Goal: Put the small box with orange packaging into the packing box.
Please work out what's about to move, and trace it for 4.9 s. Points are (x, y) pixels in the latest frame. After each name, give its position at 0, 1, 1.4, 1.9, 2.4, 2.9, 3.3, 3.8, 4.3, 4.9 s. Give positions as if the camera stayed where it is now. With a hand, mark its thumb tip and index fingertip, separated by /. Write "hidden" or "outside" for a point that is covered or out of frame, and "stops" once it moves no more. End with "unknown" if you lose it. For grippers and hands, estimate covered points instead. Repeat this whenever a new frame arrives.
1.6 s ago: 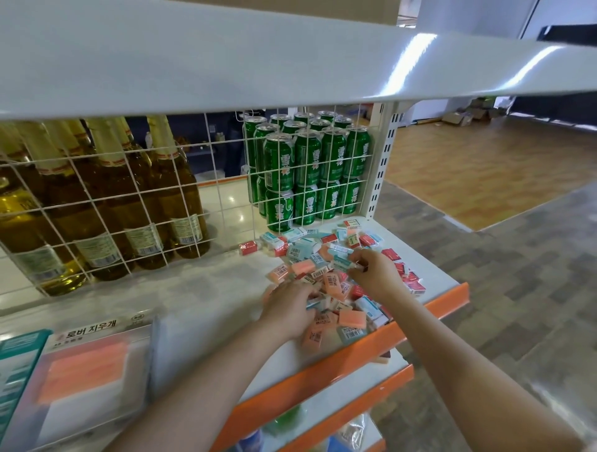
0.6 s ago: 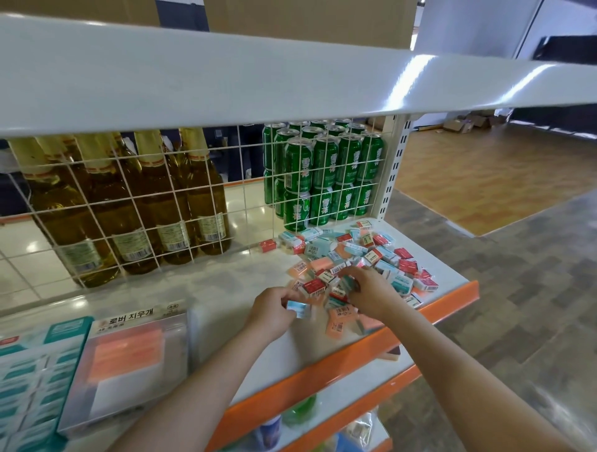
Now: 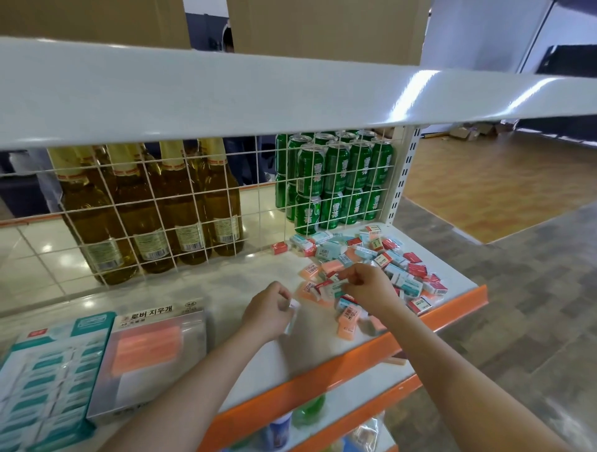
teal and white eraser: (292, 313) (274, 301) (252, 300) (148, 309) (16, 376) (18, 409) (19, 414) hidden hidden hidden
teal and white eraser: (331, 285) (311, 298) (295, 295) (204, 301) (71, 370) (63, 397) (59, 404) hidden hidden hidden
left hand: (291, 305)/(289, 299) (257, 302)/(258, 298) (234, 301)/(236, 297) (128, 305)/(128, 297) outside/(19, 351) outside/(14, 381) (13, 405)/(28, 396) (64, 375)/(78, 365) (211, 328)/(219, 322) (314, 320)/(312, 320)
right hand: (346, 287)/(338, 281) (328, 295)/(317, 285) (313, 293)/(302, 283) (225, 294)/(215, 286) (83, 352)/(77, 354) (76, 378)/(71, 377) (62, 400)/(72, 390) (128, 353)/(128, 345) (278, 321)/(271, 317) (367, 289)/(367, 278)

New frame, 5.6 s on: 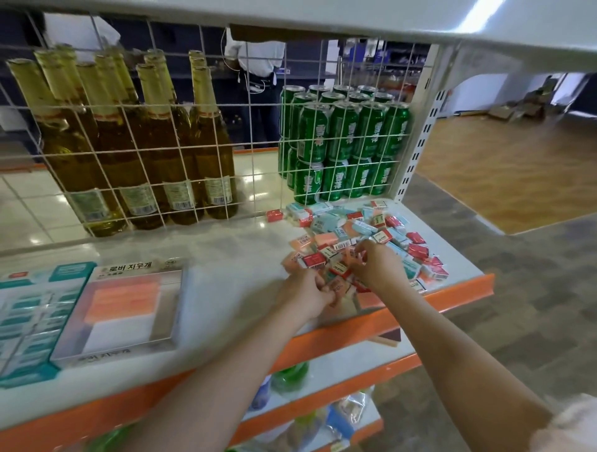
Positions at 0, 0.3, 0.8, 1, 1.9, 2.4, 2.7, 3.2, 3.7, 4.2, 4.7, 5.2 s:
small orange eraser: (335, 288) (320, 278) (289, 272) (279, 281) (269, 285) (266, 291) (261, 271) (245, 273) (157, 277) (102, 300) (105, 306) (110, 323)
small orange eraser: (353, 260) (357, 247) (339, 257) (338, 266) (333, 270) (312, 268) (296, 269) (279, 271) (207, 272) (150, 288) (143, 301) (141, 301)
left hand: (335, 292)/(325, 290) (315, 277)/(312, 279) (299, 273)/(289, 272) (292, 282)/(281, 279) (268, 287)/(271, 280) (269, 287)/(260, 296) (251, 274)/(265, 268) (235, 276)/(244, 263) (145, 270)/(155, 260) (87, 290)/(98, 279) (92, 295)/(108, 291) (93, 310)/(109, 303)
right hand: (352, 256)/(357, 248) (370, 240)/(364, 246) (352, 249)/(346, 250) (349, 263)/(346, 258) (336, 270)/(328, 258) (328, 268)/(322, 260) (313, 269)/(301, 259) (302, 271)/(286, 262) (224, 266)/(216, 259) (162, 278)/(160, 276) (156, 285)/(152, 284) (157, 288)/(150, 288)

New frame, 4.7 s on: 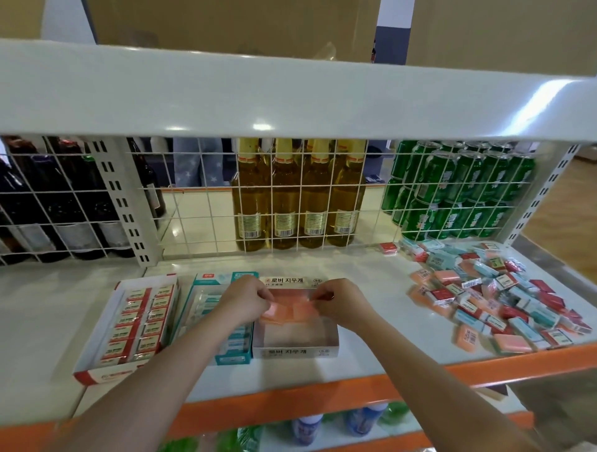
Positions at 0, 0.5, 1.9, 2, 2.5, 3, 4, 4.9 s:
small orange eraser: (274, 310) (277, 325) (274, 330) (273, 335) (268, 334) (272, 338) (281, 337) hidden
small orange eraser: (304, 310) (304, 311) (291, 321) (288, 325) (279, 327) (277, 325) (291, 319) hidden
left hand: (267, 300)/(276, 298) (266, 312)/(275, 308) (283, 329)/(282, 330) (281, 338)/(280, 334) (277, 340)/(279, 308) (277, 341)/(277, 306) (287, 358)/(287, 336) (329, 339)/(331, 317)
right hand: (316, 299)/(309, 297) (317, 301)/(309, 300) (295, 336)/(290, 330) (294, 347)/(287, 337) (281, 341)/(281, 337) (284, 312)/(282, 315) (308, 306)/(296, 308) (359, 296)/(346, 296)

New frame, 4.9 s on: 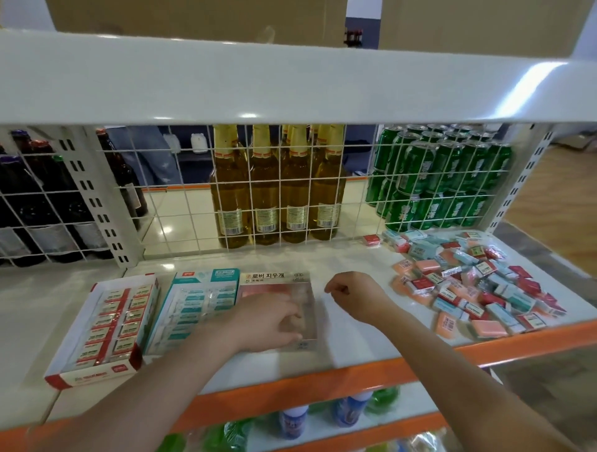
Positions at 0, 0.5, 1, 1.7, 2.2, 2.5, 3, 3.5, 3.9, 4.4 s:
red and white eraser: (421, 285) (421, 285) (421, 285) (413, 281) (412, 288) (408, 288) (401, 281) (394, 284) (357, 280) (229, 277)
red and white eraser: hidden hidden (453, 272) (457, 272) (455, 277) (453, 269) (433, 281) (418, 286) (388, 278) (263, 275)
left hand: (306, 332)/(309, 310) (375, 303)/(375, 292) (418, 288)/(410, 280) (410, 281)/(410, 267) (417, 293)/(416, 284) (408, 293)/(410, 277) (397, 290)/(403, 275) (385, 284)/(389, 274) (343, 283)/(350, 270) (216, 272)/(224, 259)
right hand: (338, 288)/(325, 289) (431, 290)/(413, 283) (449, 282)/(450, 284) (452, 274)/(445, 263) (449, 278)/(439, 265) (459, 275)/(463, 271) (448, 283)/(438, 274) (436, 290)/(426, 279) (409, 283)/(392, 270) (276, 275)/(271, 267)

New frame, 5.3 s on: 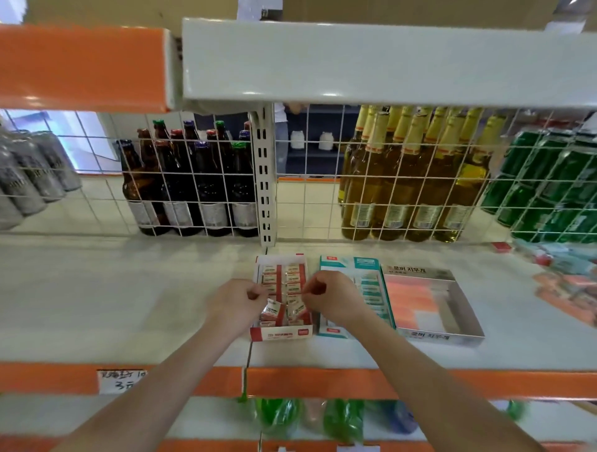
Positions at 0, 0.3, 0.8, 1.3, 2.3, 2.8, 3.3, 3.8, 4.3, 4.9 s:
small orange eraser: hidden hidden hidden hidden (546, 295) (546, 295) (533, 292) (508, 295) (505, 290) (515, 289)
small orange eraser: hidden hidden hidden hidden hidden (593, 312) (586, 309) (583, 309) outside (595, 299)
left hand: (262, 291)/(267, 292) (261, 288)/(266, 287) (279, 333)/(274, 310) (297, 321)/(291, 310) (523, 314)/(516, 308) (562, 317)/(561, 287) (557, 311)/(551, 290) (520, 294)/(507, 285) (516, 289)/(509, 287) (521, 287)/(526, 285)
right hand: (303, 294)/(300, 291) (299, 289)/(296, 287) (294, 332)/(296, 304) (302, 320)/(293, 299) (573, 322)/(553, 309) outside (594, 312)/(579, 307) (579, 309)/(585, 321) outside/(588, 297) outside/(585, 295)

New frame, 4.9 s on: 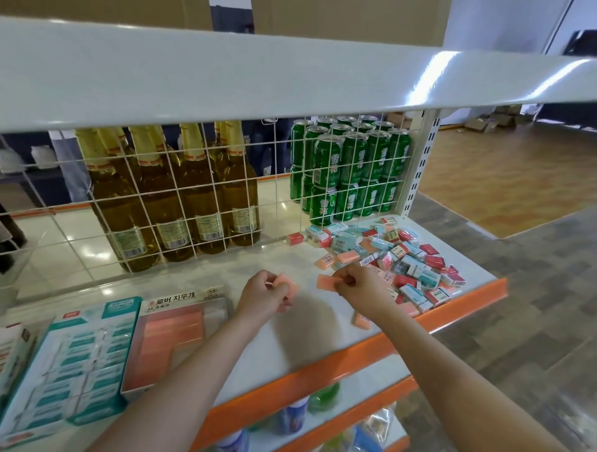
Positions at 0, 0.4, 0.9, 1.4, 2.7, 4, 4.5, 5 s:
small orange eraser: (285, 286) (289, 293) (263, 292) (181, 304) (163, 321) (159, 322) stops
small orange eraser: (328, 283) (321, 288) (297, 289) (227, 291) (187, 315) stops
small orange eraser: (348, 257) (348, 257) (348, 257) (348, 257) (348, 257) (349, 256) (347, 260) (361, 250)
left hand: (282, 285)/(282, 283) (283, 293)/(286, 296) (257, 294)/(259, 285) (165, 300)/(174, 289) (165, 316)/(169, 299) (313, 275)/(310, 267) (331, 278)/(326, 272) (346, 286)/(346, 272)
right hand: (340, 281)/(333, 277) (341, 286)/(327, 277) (318, 289)/(304, 281) (242, 284)/(233, 281) (190, 310)/(190, 292) (350, 256)/(349, 258) (347, 260)/(346, 251) (361, 250)/(362, 240)

